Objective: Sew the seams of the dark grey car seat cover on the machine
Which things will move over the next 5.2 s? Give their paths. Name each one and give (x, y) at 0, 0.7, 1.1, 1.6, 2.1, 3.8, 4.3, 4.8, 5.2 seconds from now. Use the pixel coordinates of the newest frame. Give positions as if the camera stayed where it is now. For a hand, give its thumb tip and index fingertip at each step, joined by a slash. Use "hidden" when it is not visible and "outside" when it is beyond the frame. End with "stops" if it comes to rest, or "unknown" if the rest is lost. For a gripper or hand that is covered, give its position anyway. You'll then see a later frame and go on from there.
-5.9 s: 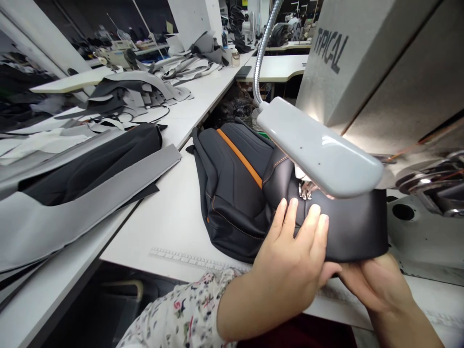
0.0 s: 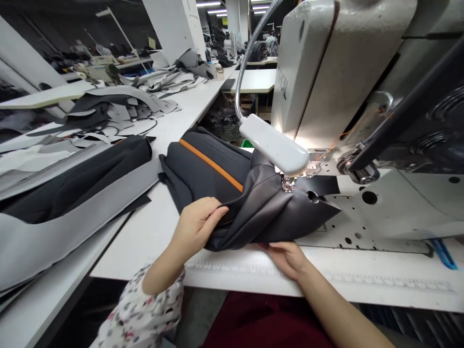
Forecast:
dark grey seat cover with orange stripe: (243, 195) (263, 206) (261, 203) (261, 199) (257, 195) (247, 201) (244, 200) (248, 203) (251, 205)
left hand: (224, 206)/(213, 224) (233, 189)/(227, 180) (300, 267)/(284, 219) (307, 275)/(279, 223) (280, 264)/(281, 221) (312, 274)/(305, 273) (290, 287)/(281, 245) unknown
right hand: (268, 243)/(263, 232) (295, 274)/(280, 249) (307, 288)/(285, 255) (317, 264)/(297, 236) (319, 239)/(314, 217) unknown

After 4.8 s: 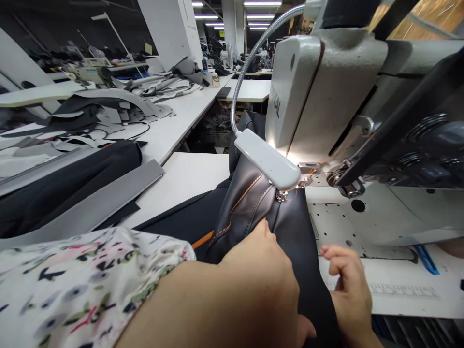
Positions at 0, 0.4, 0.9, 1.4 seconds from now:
dark grey seat cover with orange stripe: (242, 212) (245, 214) (247, 203) (244, 190)
right hand: (314, 274)/(324, 276) (331, 274)/(305, 251) (328, 248)/(304, 232) (317, 228)/(301, 215)

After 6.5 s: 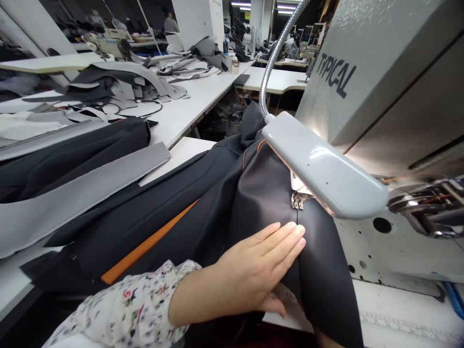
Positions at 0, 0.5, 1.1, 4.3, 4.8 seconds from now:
dark grey seat cover with orange stripe: (228, 213) (231, 216) (237, 192) (259, 163) (259, 163)
left hand: (296, 298)/(303, 241) (282, 262)/(299, 245) (274, 233)/(294, 237) unknown

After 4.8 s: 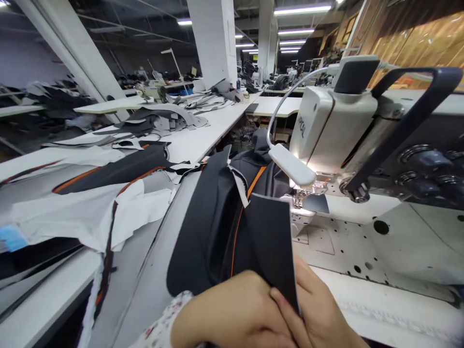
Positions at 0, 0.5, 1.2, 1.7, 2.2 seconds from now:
dark grey seat cover with white lining: (221, 237) (235, 227) (236, 223) (236, 220) (233, 218)
left hand: (290, 341)/outside (314, 232)/(316, 221) (298, 221)/(303, 214) (297, 220)/(302, 214) (304, 235)/(304, 217)
right hand: (276, 292)/(261, 268) (338, 296)/(331, 285) (322, 261)/(297, 255) (321, 257)/(297, 250) (321, 254)/(303, 245)

